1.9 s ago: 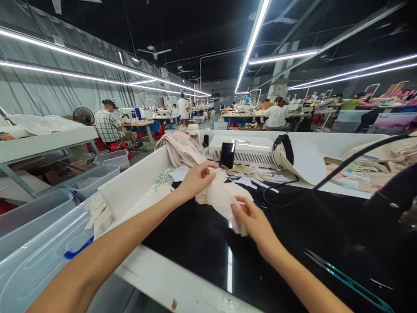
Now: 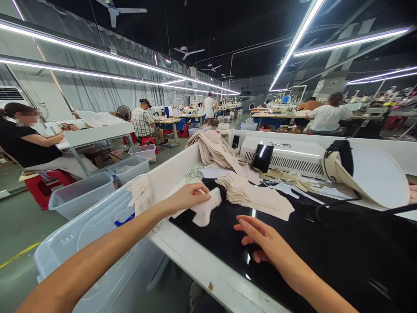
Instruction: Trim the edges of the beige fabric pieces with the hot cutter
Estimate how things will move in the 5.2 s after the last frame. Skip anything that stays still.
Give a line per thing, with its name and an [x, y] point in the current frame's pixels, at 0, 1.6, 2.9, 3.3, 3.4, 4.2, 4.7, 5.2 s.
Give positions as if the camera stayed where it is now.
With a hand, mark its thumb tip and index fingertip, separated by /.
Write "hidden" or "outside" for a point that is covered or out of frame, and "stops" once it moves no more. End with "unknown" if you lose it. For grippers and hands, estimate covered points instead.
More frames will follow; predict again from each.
black hot cutter: outside outside outside outside outside [350, 223] [343, 221] [337, 220]
beige fabric piece: [206, 205] [236, 243] [236, 232] stops
left hand: [215, 198]/[207, 199] [225, 225]/[229, 223] [256, 265]/[262, 260] [258, 270]/[260, 266] [260, 274]/[262, 270] [264, 269]/[258, 276] [270, 274]/[260, 274] [262, 269]/[262, 274]
right hand: [237, 218]/[235, 221] [263, 230]/[259, 234] unknown

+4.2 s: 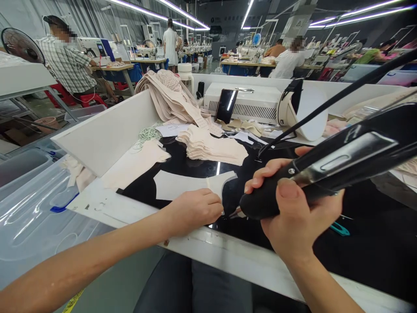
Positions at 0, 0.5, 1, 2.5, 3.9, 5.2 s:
beige fabric piece: [194, 188] [195, 188] [195, 187] [193, 187] [192, 187] [193, 198]
left hand: [218, 209]/[214, 215] [223, 211]/[216, 213] [217, 210]/[217, 213] [216, 214]/[218, 209] [213, 213]/[217, 210] [209, 226]/[211, 220]
right hand: [272, 173]/[294, 155] [266, 164]/[290, 155] [263, 171]/[290, 156] [258, 171]/[286, 153] [258, 165]/[282, 158] [270, 166]/[296, 160]

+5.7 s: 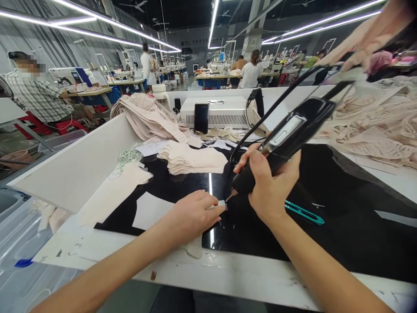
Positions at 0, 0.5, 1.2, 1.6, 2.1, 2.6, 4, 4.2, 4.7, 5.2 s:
black hot cutter: [285, 139] [277, 142] [277, 143] [278, 141] [271, 143] [277, 145] [257, 140] [255, 141] [265, 139] [268, 146]
left hand: [219, 214]/[221, 212] [218, 213]/[220, 205] [215, 213]/[219, 205] [216, 212]/[219, 204] [216, 212]/[220, 204] [216, 211]/[220, 204] [204, 209]/[211, 211] stops
right hand: [247, 150]/[264, 150] [237, 153]/[257, 152] [237, 152]/[256, 152] [240, 150]/[257, 151] [236, 151]/[253, 152] [238, 154]/[256, 157] [223, 150]/[242, 151] [223, 150]/[241, 151] [232, 148]/[250, 148] [230, 156]/[248, 153]

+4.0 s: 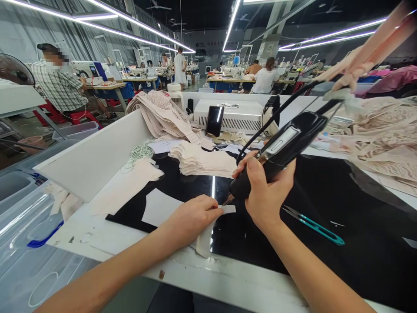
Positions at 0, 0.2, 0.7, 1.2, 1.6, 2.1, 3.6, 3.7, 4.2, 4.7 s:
black hot cutter: [281, 148] [279, 149] [290, 148] [294, 155] [305, 155] [301, 157] [291, 159] [284, 158] [276, 154] [276, 159]
beige fabric piece: [184, 216] [185, 215] [185, 214] [185, 214] [185, 214] [184, 214] [190, 207] stops
left hand: [211, 212]/[218, 215] [212, 213]/[219, 215] [211, 211]/[217, 216] [210, 211]/[216, 215] [210, 211]/[215, 216] [203, 214]/[213, 220] [219, 263]/[218, 220] [219, 264]/[219, 220] [221, 263]/[218, 221] [220, 273]/[217, 232]
right hand: [243, 155]/[261, 158] [243, 155]/[261, 157] [253, 154]/[270, 155] [252, 162]/[268, 160] [261, 161]/[275, 161] [259, 162]/[276, 163] [250, 164]/[265, 166] [245, 163]/[261, 165] [237, 159]/[256, 159] [235, 165]/[254, 167]

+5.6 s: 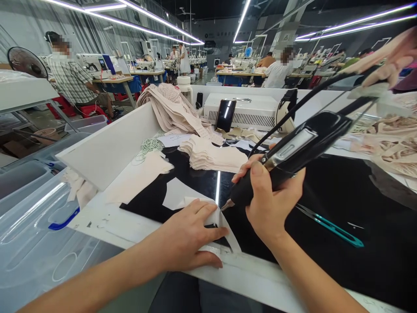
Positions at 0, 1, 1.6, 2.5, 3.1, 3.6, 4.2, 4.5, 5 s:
black hot cutter: [291, 152] [324, 141] [340, 169] [340, 171] [333, 171] [322, 157] [315, 154] [304, 152] [329, 167]
beige fabric piece: [199, 204] [205, 204] [208, 208] [208, 205] [208, 205] [209, 204] [207, 203] [207, 202] [211, 218]
left hand: [224, 270]/[228, 230] [194, 212]/[200, 215] [202, 223]/[202, 224] [221, 230]/[229, 232] [217, 229]/[226, 227] [216, 230]/[227, 227] [215, 229]/[226, 227] [214, 229]/[226, 226] [224, 241]/[228, 234]
right hand: [249, 157]/[266, 161] [267, 148]/[291, 149] [274, 177]/[294, 167] [274, 180]/[293, 169] [265, 177]/[296, 166] [265, 161]/[286, 162] [262, 161]/[280, 159] [256, 158]/[272, 160] [266, 175]/[287, 171]

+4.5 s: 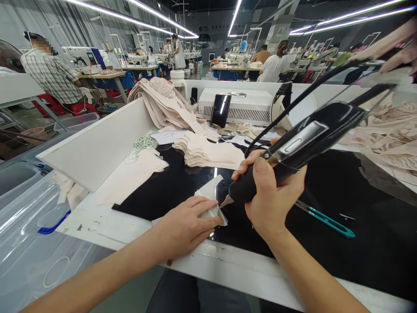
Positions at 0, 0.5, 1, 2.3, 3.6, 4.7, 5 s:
black hot cutter: [300, 146] [325, 161] [325, 162] [315, 160] [319, 158] [310, 153] [294, 154]
beige fabric piece: [203, 199] [207, 215] [198, 232] [203, 234] [202, 243] [195, 239] [195, 239]
left hand: [211, 226]/[223, 222] [221, 238]/[224, 231] [217, 224]/[220, 225] [218, 233]/[225, 224] [218, 216]/[224, 215] [206, 231]/[215, 216] [209, 232]/[217, 216]
right hand: [251, 154]/[267, 155] [261, 171]/[282, 166] [261, 170]/[280, 167] [259, 163]/[289, 152] [259, 166]/[283, 158] [260, 160]/[272, 160] [249, 157]/[265, 160]

